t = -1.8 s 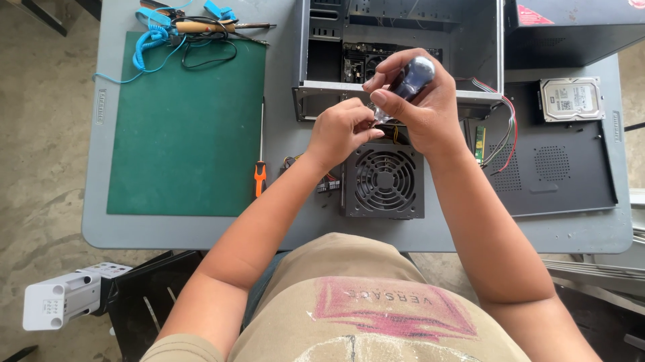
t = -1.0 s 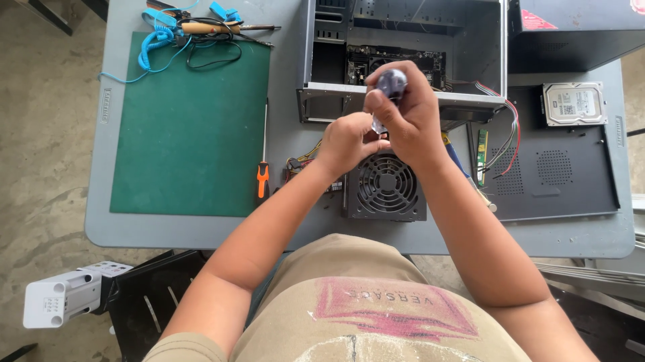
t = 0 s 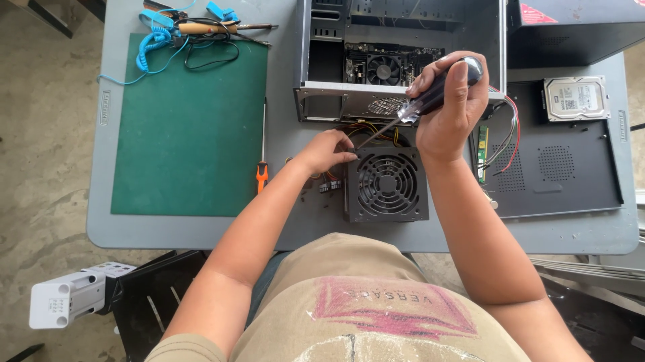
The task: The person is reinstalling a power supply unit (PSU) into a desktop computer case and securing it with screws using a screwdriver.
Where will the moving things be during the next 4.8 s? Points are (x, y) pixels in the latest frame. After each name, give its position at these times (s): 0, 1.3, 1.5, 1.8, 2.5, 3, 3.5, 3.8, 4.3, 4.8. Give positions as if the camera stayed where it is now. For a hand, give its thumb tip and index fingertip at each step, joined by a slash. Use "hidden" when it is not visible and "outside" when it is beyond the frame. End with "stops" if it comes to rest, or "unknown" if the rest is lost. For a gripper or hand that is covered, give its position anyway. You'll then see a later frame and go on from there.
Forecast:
clear and dark purple handled screwdriver: (417, 107) (385, 101) (385, 106) (379, 99) (388, 100) (385, 95) (392, 100) (392, 95) (389, 97) (389, 109)
left hand: (355, 156)/(350, 149) (361, 173)/(353, 142) (361, 172)/(353, 142) (360, 171)/(353, 142) (360, 171)/(352, 142) (360, 172)/(351, 142) (361, 171)/(351, 141) (357, 157)/(359, 131) (366, 138)/(375, 127) (376, 146)/(355, 134)
right hand: (459, 66)/(441, 69) (408, 72)/(394, 57) (402, 76)/(383, 74) (399, 61)/(389, 54) (436, 52)/(397, 55) (421, 50)/(391, 38) (446, 46)/(389, 50) (431, 51)/(402, 48) (425, 55)/(387, 60) (401, 74)/(378, 75)

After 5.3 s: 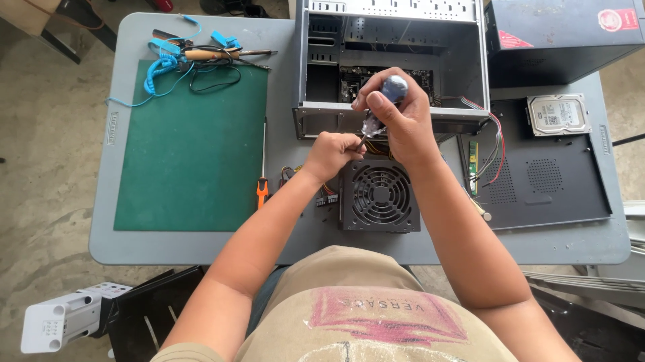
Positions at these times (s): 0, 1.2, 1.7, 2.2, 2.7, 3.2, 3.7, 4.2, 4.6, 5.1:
clear and dark purple handled screwdriver: (378, 115) (388, 119) (399, 118) (393, 116) (389, 112) (392, 113) (389, 114) (439, 183) (426, 191) (414, 201)
left hand: (362, 156)/(361, 154) (361, 162)/(360, 155) (347, 165)/(361, 147) (353, 169)/(362, 149) (354, 168)/(358, 152) (356, 164)/(359, 157) (358, 160)/(355, 158) (354, 154)/(345, 157) (310, 201)/(307, 203) (339, 222)/(345, 190)
right hand: (370, 95)/(367, 93) (394, 93)/(393, 69) (421, 92)/(412, 80) (423, 94)/(408, 81) (426, 82)/(404, 74) (417, 91)/(409, 71) (417, 93)/(398, 79) (505, 158)/(463, 154) (488, 167)/(448, 174) (462, 184)/(436, 180)

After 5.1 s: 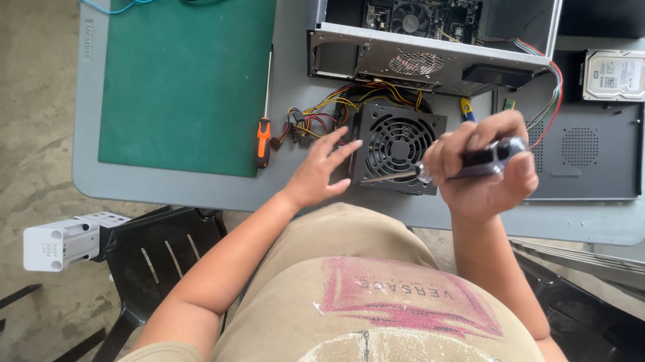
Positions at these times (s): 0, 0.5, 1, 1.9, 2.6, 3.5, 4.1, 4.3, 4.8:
clear and dark purple handled screwdriver: (450, 168) (431, 197) (475, 188) (407, 205) (405, 208) (414, 212) (419, 240) (428, 252) (448, 224)
left hand: (345, 179)/(357, 144) (366, 196)/(373, 147) (357, 195)/(376, 147) (384, 189)/(364, 188) (380, 188)/(379, 186) (372, 187)/(370, 190) stops
right hand: (522, 153)/(482, 143) (476, 200)/(441, 180) (476, 198)/(452, 205) (406, 205)/(426, 190) (444, 197)/(427, 192) (441, 231)/(408, 205) (437, 201)/(432, 183) (438, 208)/(409, 192) (439, 215)/(438, 188)

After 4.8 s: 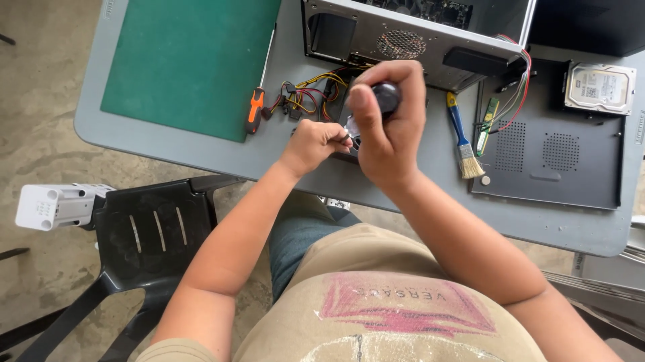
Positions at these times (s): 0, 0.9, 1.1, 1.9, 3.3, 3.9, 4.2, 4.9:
clear and dark purple handled screwdriver: (369, 109) (358, 119) (371, 95) (366, 110) (367, 134) (356, 139) (361, 131) (350, 104)
left hand: (347, 146)/(337, 146) (346, 146)/(329, 148) (345, 144)/(338, 145) (356, 148)/(335, 142) (359, 147)/(339, 148) (357, 145)/(347, 147) (351, 146)/(368, 139) (356, 148)/(342, 142)
right hand: (356, 88)/(365, 78) (368, 126)/(350, 123) (330, 97)/(341, 67) (372, 70)/(375, 74) (353, 123)/(409, 88) (392, 162)/(332, 116) (358, 107)/(384, 111) (365, 62)/(341, 126)

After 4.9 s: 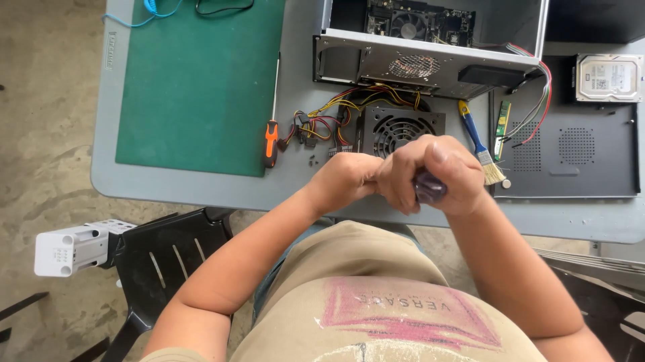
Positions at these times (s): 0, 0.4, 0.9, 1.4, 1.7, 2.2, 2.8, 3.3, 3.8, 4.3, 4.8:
clear and dark purple handled screwdriver: (419, 187) (408, 179) (408, 185) (409, 195) (413, 188) (431, 181) (425, 159) (419, 182) (412, 176) (424, 196) (428, 179)
left hand: (394, 188)/(379, 185) (396, 191)/(383, 175) (362, 192)/(367, 182) (364, 189)/(367, 181) (356, 184)/(368, 173) (344, 170)/(361, 159) (392, 182)/(386, 178) (387, 188)/(382, 183) (387, 190)/(374, 183) (391, 198)/(389, 191) (392, 190)/(384, 183)
right hand: (436, 152)/(407, 203) (426, 172)/(414, 158) (449, 198)/(421, 169) (419, 238)/(419, 196) (416, 220)/(405, 126) (447, 183)/(415, 159) (419, 150)/(426, 121) (445, 181)/(427, 174) (428, 203)/(435, 161) (506, 190)/(451, 181) (473, 196)/(432, 191)

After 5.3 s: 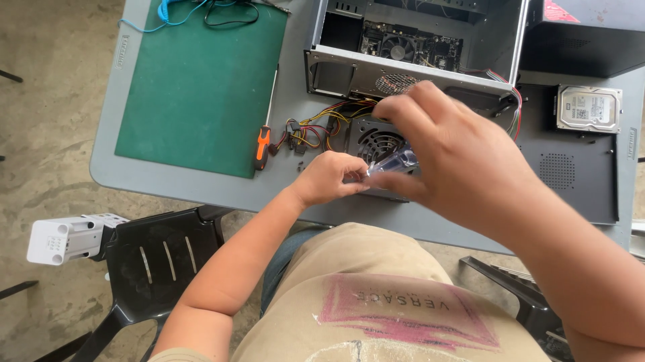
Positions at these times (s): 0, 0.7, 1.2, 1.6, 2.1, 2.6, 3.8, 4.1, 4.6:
clear and dark purple handled screwdriver: (389, 164) (375, 160) (387, 165) (424, 159) (483, 181) (500, 195) (507, 179) (504, 168) (520, 183)
left hand: (367, 185)/(361, 182) (365, 189)/(346, 182) (373, 197)/(359, 188) (352, 189)/(348, 187) (350, 188)/(342, 184) (349, 191)/(342, 184) (372, 159)/(382, 137) stops
right hand: (378, 175)/(396, 128) (363, 167)/(385, 139) (373, 171)/(373, 185) (413, 154)/(413, 180) (546, 159)/(524, 182) (593, 181)/(559, 200) (559, 184)/(539, 156) (569, 158)/(501, 144) (563, 201)/(503, 168)

